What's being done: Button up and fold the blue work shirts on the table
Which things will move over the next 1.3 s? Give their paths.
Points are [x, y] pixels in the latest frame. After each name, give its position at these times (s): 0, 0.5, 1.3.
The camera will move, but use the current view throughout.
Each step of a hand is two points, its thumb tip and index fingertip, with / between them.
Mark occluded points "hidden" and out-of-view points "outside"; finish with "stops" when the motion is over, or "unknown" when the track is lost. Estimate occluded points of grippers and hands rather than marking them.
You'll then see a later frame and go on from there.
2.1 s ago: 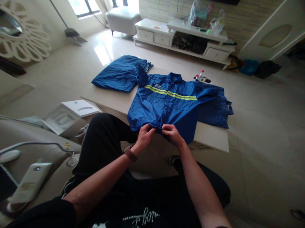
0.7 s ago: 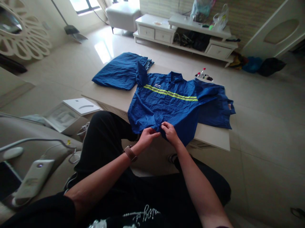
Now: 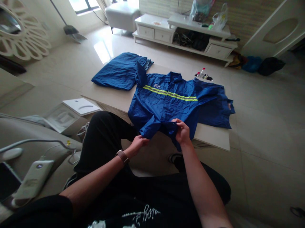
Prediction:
left hand: [150, 140]/[147, 139] [158, 135]/[152, 129] [162, 126]/[162, 128]
right hand: [176, 124]/[175, 125] [176, 125]/[176, 129] [190, 120]/[190, 121]

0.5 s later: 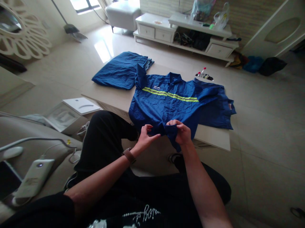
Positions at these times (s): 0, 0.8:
left hand: [159, 134]/[152, 128] [162, 126]/[162, 128]
right hand: [177, 125]/[177, 129] [191, 120]/[191, 120]

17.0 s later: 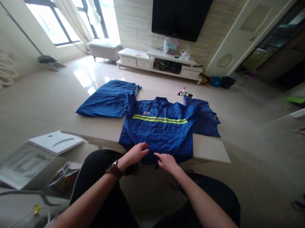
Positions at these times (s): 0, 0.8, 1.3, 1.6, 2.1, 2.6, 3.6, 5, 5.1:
blue work shirt with yellow reflective stripes: [157, 129] [158, 124] stops
left hand: [149, 149]/[149, 148] [155, 133]/[156, 129] [165, 139]/[163, 138] [164, 135]/[162, 136] [163, 138]/[163, 137] [162, 136]/[163, 137] [152, 151]/[154, 152] [160, 135]/[163, 135] [160, 135]/[163, 136]
right hand: [160, 161]/[154, 154] [163, 140]/[162, 137] [167, 132]/[170, 129] [164, 136]/[167, 135] [166, 137]/[168, 134] [166, 135]/[168, 134] [174, 138]/[174, 139] [166, 134]/[165, 135] [166, 135]/[165, 135]

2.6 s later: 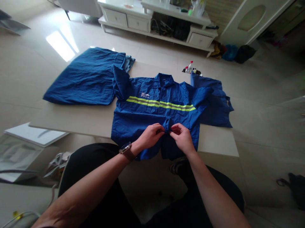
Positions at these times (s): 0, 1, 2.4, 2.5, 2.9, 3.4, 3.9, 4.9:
left hand: [164, 133]/[165, 133] [151, 151]/[153, 151] [160, 130]/[165, 130] [160, 131]/[164, 131] [159, 138]/[165, 139] [160, 133]/[154, 135] [154, 129]/[156, 128] [157, 132]/[159, 134]
right hand: [169, 131]/[171, 130] [178, 135]/[179, 136] [169, 130]/[167, 130] [168, 130]/[167, 129] [168, 131]/[169, 132] [176, 138]/[181, 138] [178, 133]/[176, 129] [164, 131]/[165, 133]

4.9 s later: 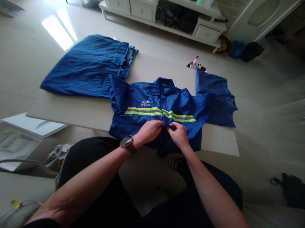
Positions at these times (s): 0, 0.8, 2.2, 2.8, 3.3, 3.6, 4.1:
blue work shirt with yellow reflective stripes: [161, 116] [160, 118] [160, 118] [160, 120] [160, 122] [161, 124] [163, 125]
left hand: [160, 128]/[162, 131] [158, 137]/[160, 138] [160, 128]/[161, 130] [161, 136]/[163, 137] [163, 125]/[158, 122] [158, 123]/[160, 121] [160, 124]/[162, 126]
right hand: [167, 127]/[168, 130] [168, 128]/[169, 129] [167, 127]/[164, 128] [172, 122]/[172, 124] [176, 129]/[179, 127] [174, 124]/[176, 120] [170, 124]/[167, 125]

